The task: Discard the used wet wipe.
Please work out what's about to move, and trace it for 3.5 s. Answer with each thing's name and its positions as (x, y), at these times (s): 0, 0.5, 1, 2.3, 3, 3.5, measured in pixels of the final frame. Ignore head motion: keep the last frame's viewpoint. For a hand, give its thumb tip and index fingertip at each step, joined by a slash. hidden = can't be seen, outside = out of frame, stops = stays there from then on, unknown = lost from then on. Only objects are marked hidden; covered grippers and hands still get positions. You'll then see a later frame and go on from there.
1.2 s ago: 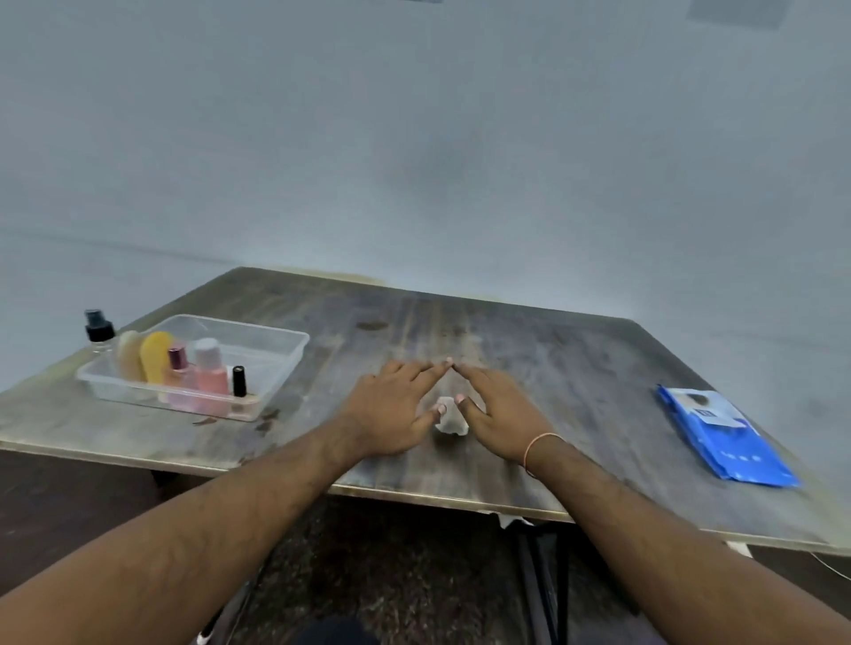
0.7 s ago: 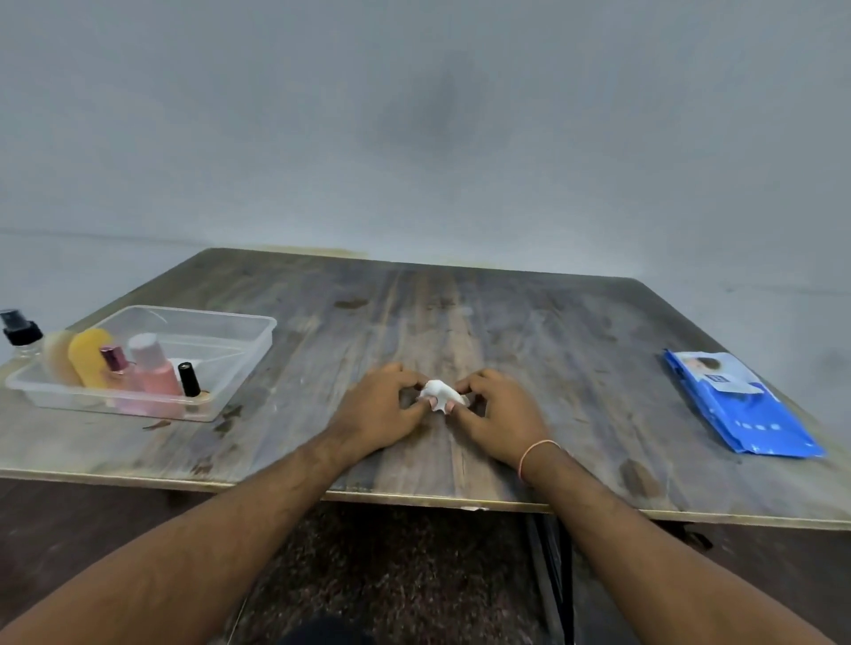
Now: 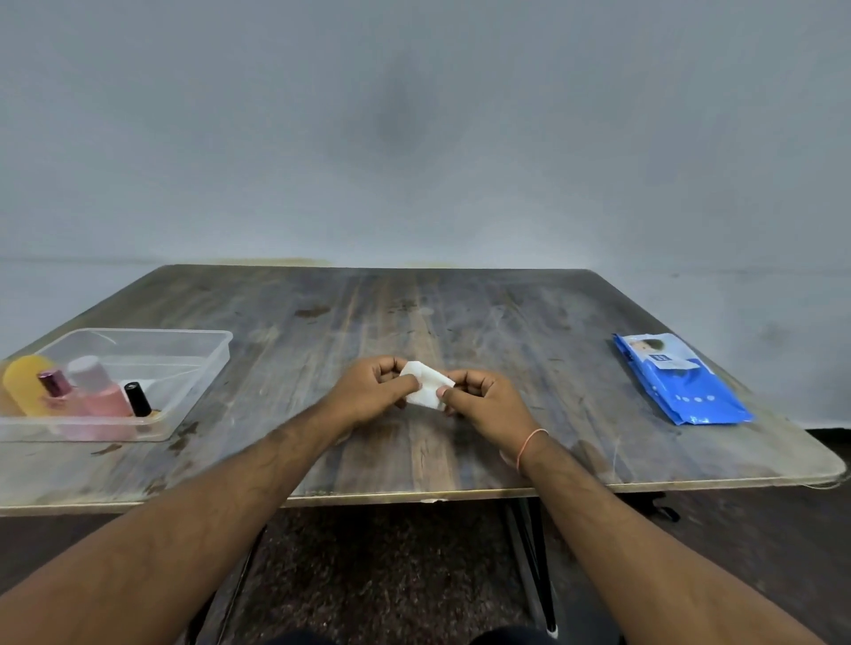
white wet wipe: (425, 384) (543, 407) (657, 441) stops
left hand: (415, 380)/(420, 376) (529, 395)/(526, 397) (639, 431)/(629, 430) (424, 375)/(396, 312) (386, 420)/(381, 381) (381, 428)/(367, 392)
right hand: (442, 393)/(436, 387) (565, 411)/(567, 399) (681, 434)/(682, 437) (483, 370)/(497, 315) (397, 417)/(406, 382) (400, 431)/(416, 397)

